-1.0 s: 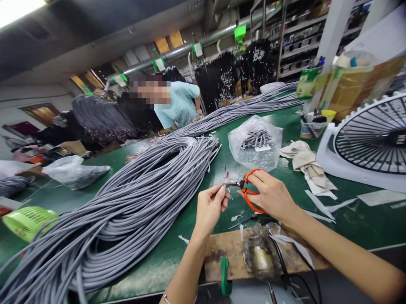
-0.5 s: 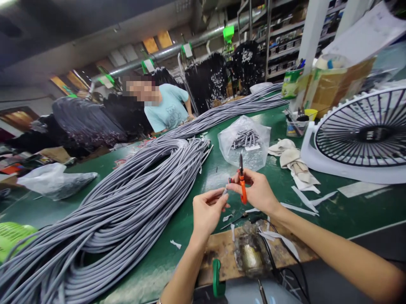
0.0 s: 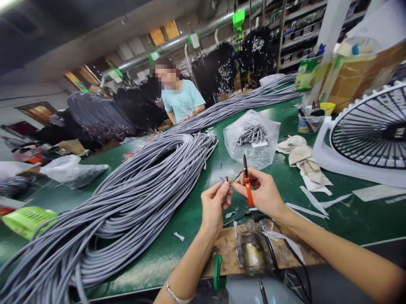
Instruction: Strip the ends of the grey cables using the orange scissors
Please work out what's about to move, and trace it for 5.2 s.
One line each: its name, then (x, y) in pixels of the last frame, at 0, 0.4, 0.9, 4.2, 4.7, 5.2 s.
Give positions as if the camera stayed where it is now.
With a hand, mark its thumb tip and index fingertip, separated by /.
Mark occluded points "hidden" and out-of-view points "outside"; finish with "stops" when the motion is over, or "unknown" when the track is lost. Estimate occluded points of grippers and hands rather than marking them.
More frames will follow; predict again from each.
orange scissors: (247, 183) (247, 183) (250, 179) (244, 204) (242, 207) (242, 207)
grey cable: (224, 187) (224, 190) (226, 191) outside stops
right hand: (233, 186)/(241, 186) (232, 187)/(243, 187) (234, 185)/(244, 185) (238, 205)/(244, 200) stops

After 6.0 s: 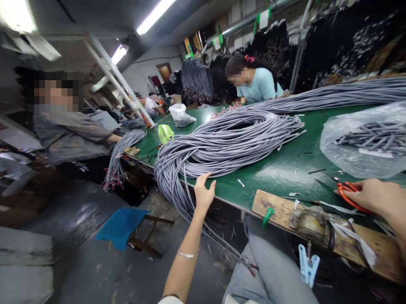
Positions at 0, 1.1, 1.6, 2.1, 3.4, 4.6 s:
grey cable: hidden (237, 175) (203, 237) (237, 215) (324, 170) (319, 164)
grey cable: hidden hidden (294, 183) (259, 176) stops
left hand: (216, 182)/(214, 175) (239, 178)/(237, 181) (196, 239)/(202, 233) (238, 218)/(238, 213) (327, 172)/(335, 173) (323, 166)/(327, 165)

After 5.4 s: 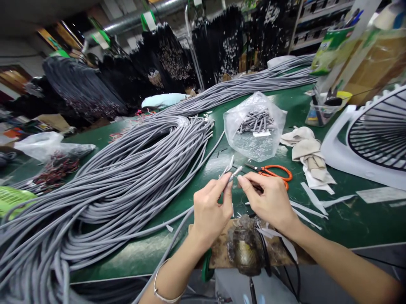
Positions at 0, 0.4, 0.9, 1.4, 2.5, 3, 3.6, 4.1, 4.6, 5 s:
grey cable: (228, 180) (223, 179) (226, 178) (227, 183) (221, 176) (192, 218) (209, 173) (224, 175) (223, 175) (231, 177)
left hand: (229, 186)/(233, 175) (229, 179)/(230, 175) (229, 182)/(231, 176) (229, 186)/(232, 179) (222, 179)/(227, 176) (228, 185)/(232, 180) (210, 171)/(218, 169) (224, 180)/(229, 174) (226, 178)/(229, 176) (231, 181)/(235, 181)
right hand: (239, 179)/(241, 192) (241, 183)/(241, 191) (241, 181)/(240, 186) (238, 183)/(237, 188) (239, 176)/(238, 177) unknown

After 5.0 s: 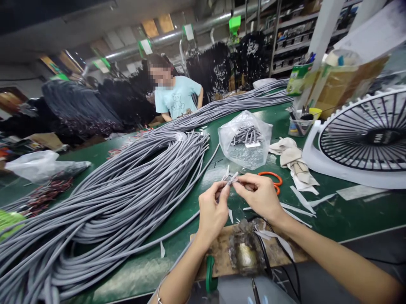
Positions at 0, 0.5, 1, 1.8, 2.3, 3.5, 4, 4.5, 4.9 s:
grey cable: (228, 183) (232, 192) (228, 185) (231, 194) (228, 198) (233, 197) (230, 194) (229, 192) (234, 193)
left hand: (229, 186)/(232, 188) (234, 191)/(236, 202) (230, 189)/(231, 188) (235, 188)/(241, 190) (234, 192)/(238, 197) (242, 200)/(245, 204) (231, 195)/(234, 204) (232, 190)/(236, 193) (235, 198)/(243, 194)
right hand: (235, 184)/(233, 188) (245, 173)/(238, 165) (236, 186)/(235, 186) (242, 176)/(235, 178) (231, 189)/(222, 179) (232, 186)/(233, 195) (232, 184)/(235, 192) (232, 186)/(233, 192) (237, 183)/(239, 189)

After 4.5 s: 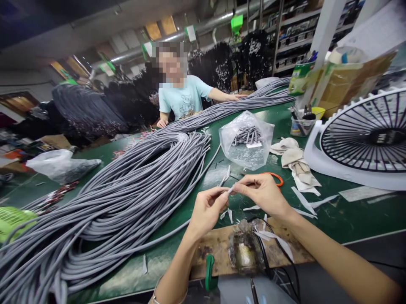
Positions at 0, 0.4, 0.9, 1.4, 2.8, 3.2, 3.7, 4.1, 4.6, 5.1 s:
orange scissors: (273, 177) (273, 177) (273, 177) (260, 180) (226, 175) (218, 184) (219, 188) (224, 183) (227, 184) (233, 179)
grey cable: (228, 193) (234, 193) (224, 182) (215, 181) (212, 184) (208, 182) (206, 193) (209, 194) (210, 195) (213, 186)
left hand: (231, 190)/(236, 193) (235, 198)/(243, 194) (223, 185)/(226, 180) (216, 184)/(219, 176) (217, 185)/(213, 182) (215, 180)/(216, 173) (208, 178)/(213, 180) (210, 179)/(213, 180) (211, 179)/(212, 183) (215, 184)/(210, 179)
right hand: (231, 186)/(233, 192) (237, 183)/(239, 190) (232, 197)/(234, 200) (275, 183)/(272, 184) (220, 179)/(228, 177) (216, 181)/(220, 179) (214, 185)/(224, 183) (216, 183)/(226, 181) (217, 185)/(228, 182) (223, 183)/(232, 182)

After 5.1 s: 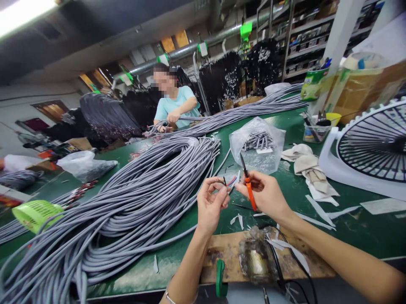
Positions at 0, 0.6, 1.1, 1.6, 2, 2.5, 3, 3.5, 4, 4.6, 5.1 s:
orange scissors: (248, 183) (241, 198) (246, 197) (268, 194) (282, 193) stops
grey cable: (226, 190) (220, 189) (212, 186) outside hidden hidden hidden hidden hidden hidden hidden
grey cable: (185, 233) (185, 233) (185, 233) (185, 233) (227, 197) (235, 187) (224, 184) (230, 189) (231, 185) (229, 187) (233, 187)
left hand: (228, 189)/(222, 183) (220, 193)/(223, 199) (218, 188)/(213, 184) (175, 302)/(181, 284) (230, 199)/(230, 195) (235, 190)/(238, 186) (229, 189)/(233, 185) (234, 192)/(238, 189) (231, 189)/(235, 188) (230, 188)/(233, 189) (234, 191)/(235, 188)
right hand: (235, 188)/(244, 187) (232, 198)/(243, 200) (237, 191)/(249, 202) unknown

